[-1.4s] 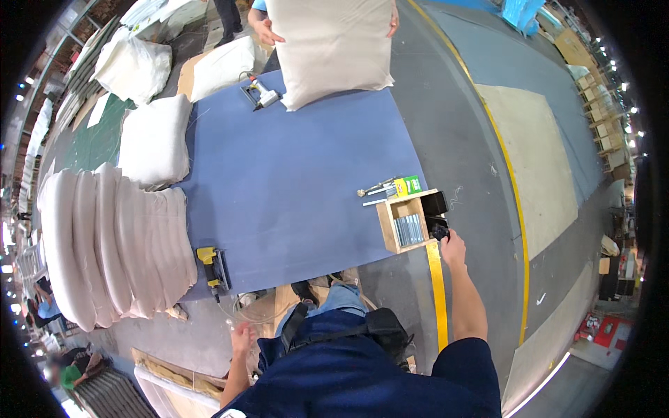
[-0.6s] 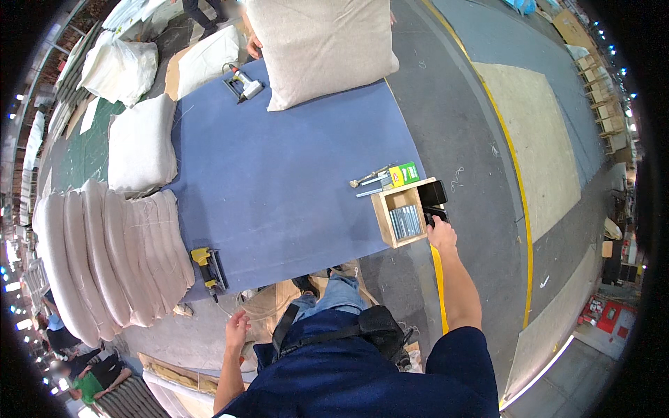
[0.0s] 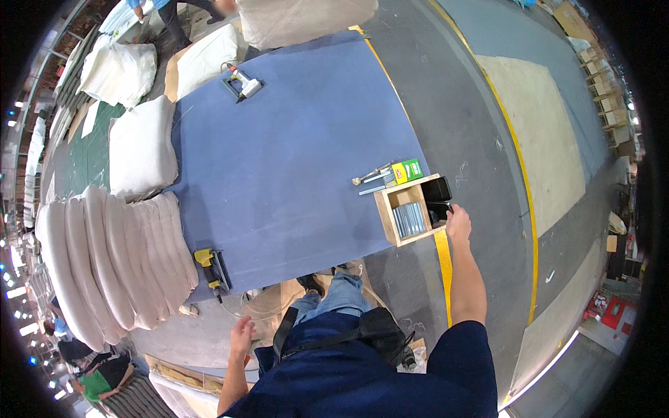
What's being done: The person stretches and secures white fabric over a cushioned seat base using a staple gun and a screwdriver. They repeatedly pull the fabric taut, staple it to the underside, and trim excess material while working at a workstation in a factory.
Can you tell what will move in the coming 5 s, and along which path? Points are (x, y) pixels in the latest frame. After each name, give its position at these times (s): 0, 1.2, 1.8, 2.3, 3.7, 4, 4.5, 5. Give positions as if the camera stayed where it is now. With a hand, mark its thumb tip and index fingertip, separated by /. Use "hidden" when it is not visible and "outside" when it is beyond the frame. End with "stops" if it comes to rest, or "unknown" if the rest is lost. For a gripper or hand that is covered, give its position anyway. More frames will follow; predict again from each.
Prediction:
padded seat mould on wooden turntable board: (186, 393) (186, 393) (186, 393) (186, 393) (186, 393) (186, 393) (218, 415) (214, 407)
left hand: (248, 325)/(249, 318) (249, 324)/(249, 318) (283, 396)/(286, 393) (315, 398)/(311, 391) unknown
right hand: (448, 213)/(452, 209) (449, 212)/(455, 205) (377, 310)/(381, 309) (380, 312)/(388, 307) unknown

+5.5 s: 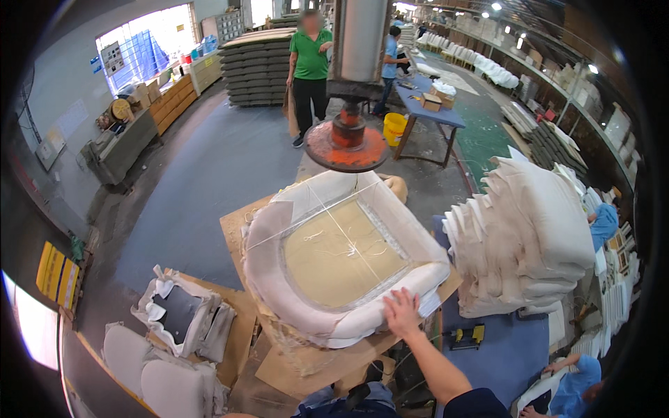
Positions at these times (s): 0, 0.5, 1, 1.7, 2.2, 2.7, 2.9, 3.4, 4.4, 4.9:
padded seat mould on wooden turntable board: (340, 256) (337, 250) (337, 250) (337, 250) (337, 250) (337, 250) (337, 250) (343, 246) (250, 198) (250, 198)
fabric-covered seat cushion with black base: (554, 212) (554, 212) (554, 212) (554, 212) (554, 212) (554, 212) (554, 212) (554, 212) (547, 216) (537, 245)
right hand: (384, 310)/(384, 299) (413, 329)/(408, 309) outside (587, 294)/(579, 295) (573, 308)/(564, 324) (590, 274)/(566, 314) (552, 322)/(505, 348) (365, 309)/(368, 294) (564, 257)/(569, 265) (588, 299)/(594, 297)

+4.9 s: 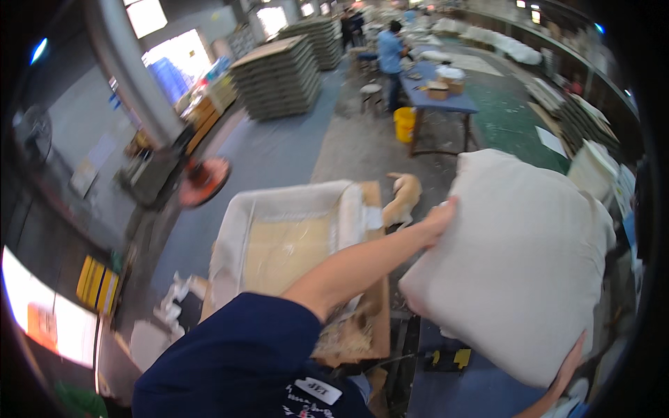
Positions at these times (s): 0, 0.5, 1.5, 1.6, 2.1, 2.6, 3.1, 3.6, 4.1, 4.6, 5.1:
fabric-covered seat cushion with black base: (512, 266) (484, 273) (273, 268) (268, 266) (265, 263) (270, 266) (276, 264) (268, 268) (270, 266) (237, 263) (233, 254)
left hand: (452, 197)/(440, 218) (373, 236)/(398, 222) (232, 256)/(230, 242) (229, 257)/(224, 243) (231, 253)/(224, 242) (234, 239)/(226, 232) (234, 236)/(231, 230) (198, 302)/(207, 304) (183, 300)/(191, 297) (192, 290)/(199, 287) (191, 276)/(192, 269)
right hand: (592, 341)/(603, 336) (406, 317)/(421, 303) (363, 207)/(374, 196) (362, 212)/(373, 201) (348, 238)/(357, 224) (349, 234)/(362, 223) (340, 244)/(350, 232) (351, 360)/(356, 355) (340, 354)/(347, 350) (341, 335)/(344, 328) (332, 346)/(330, 344)

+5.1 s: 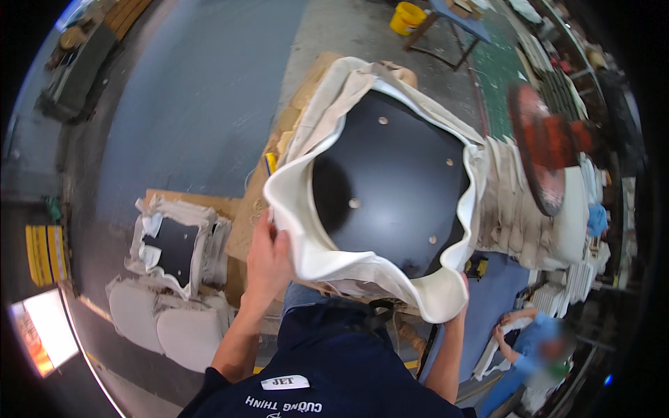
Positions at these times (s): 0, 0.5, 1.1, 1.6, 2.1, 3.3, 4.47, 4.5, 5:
fabric-covered seat cushion with black base: (385, 186) (399, 195) (404, 195) (426, 211) (438, 205) (401, 193) (386, 166) (386, 166) (381, 163)
left hand: (284, 233)/(269, 213) (249, 221)/(257, 222) (232, 250)/(247, 245) (285, 246)/(299, 247) (326, 187)/(331, 188) (307, 206)/(303, 200) (319, 209)/(319, 202) (320, 209)/(320, 203) (334, 210)/(333, 212)
right hand: (462, 277)/(451, 273) (462, 298)/(450, 295) (438, 312)/(424, 304) (473, 275)/(466, 260) (465, 252)/(451, 247) (464, 235)/(457, 231) (465, 249)/(454, 247) (464, 248)/(455, 247) (469, 241)/(457, 234)

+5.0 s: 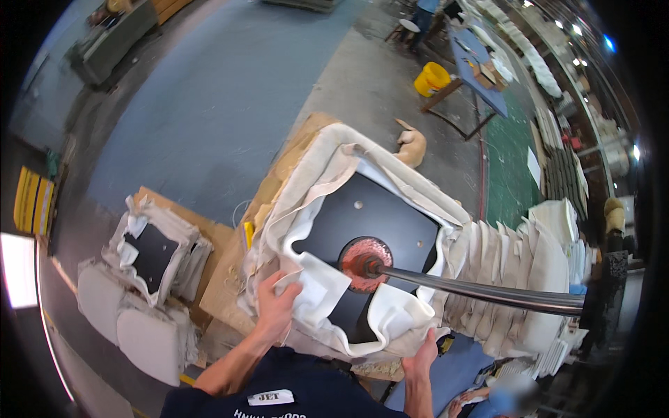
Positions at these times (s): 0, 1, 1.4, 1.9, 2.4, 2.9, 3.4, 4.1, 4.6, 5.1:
fabric-covered seat cushion with black base: (355, 251) (342, 258) (365, 281) (392, 310) (393, 306) (368, 302) (362, 297) (369, 302) (397, 310) (394, 307)
long yellow-handled screwdriver: (249, 235) (176, 190) (229, 305) (380, 379) (367, 392) (371, 400) (379, 392) (375, 393) (353, 392) (362, 394)
left hand: (300, 284)/(298, 287) (162, 175)/(159, 172) (198, 275)/(207, 271) (337, 378)/(339, 368) (346, 325)/(360, 318) (348, 316)/(345, 311) (346, 314)/(341, 309) (342, 318)/(340, 314) (342, 316)/(343, 312) (336, 313)/(339, 309)
right hand: (430, 328)/(421, 319) (342, 332)/(346, 319) (340, 335)/(347, 323) (403, 382)/(398, 367) (358, 402)/(368, 388) (368, 410)/(380, 397) (381, 407)/(384, 391) (374, 405)/(379, 390) (354, 401)/(346, 387) (355, 401)/(365, 386)

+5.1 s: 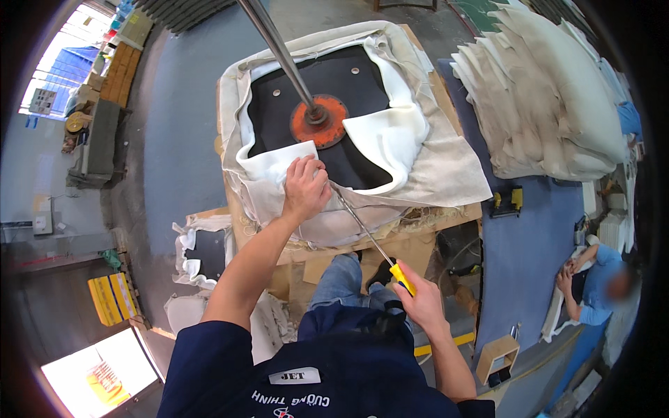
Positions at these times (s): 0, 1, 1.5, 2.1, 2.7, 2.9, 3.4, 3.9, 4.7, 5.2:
padded seat mould on wooden turntable board: (340, 230) (340, 230) (340, 230) (340, 230) (340, 230) (340, 230) (340, 230) (340, 230) (342, 237) (401, 233)
fabric-covered seat cushion with black base: (329, 123) (315, 120) (327, 119) (339, 118) (354, 122) (360, 119) (345, 124) (250, 145) (305, 121) (357, 122)
long yellow-handled screwdriver: (396, 271) (388, 278) (389, 271) (439, 271) (312, 170) (315, 172) (334, 207) (347, 186) (370, 192) (460, 230)
left hand: (323, 184)/(322, 177) (322, 185)/(322, 180) (324, 186)/(324, 178) (325, 205)/(314, 188) (319, 190)/(316, 180) (320, 192)/(319, 180) (325, 218)/(330, 203) (333, 236)/(335, 223) (316, 221)/(313, 210) (372, 145)/(356, 133)
right hand: (395, 285)/(400, 260) (390, 292)/(387, 276) (402, 267)/(385, 272) (428, 264)/(431, 257) (327, 187)/(329, 179) (330, 193)/(330, 183) (340, 221)/(341, 212) (315, 191)/(319, 174) (348, 204)/(351, 197) (441, 233)/(440, 220)

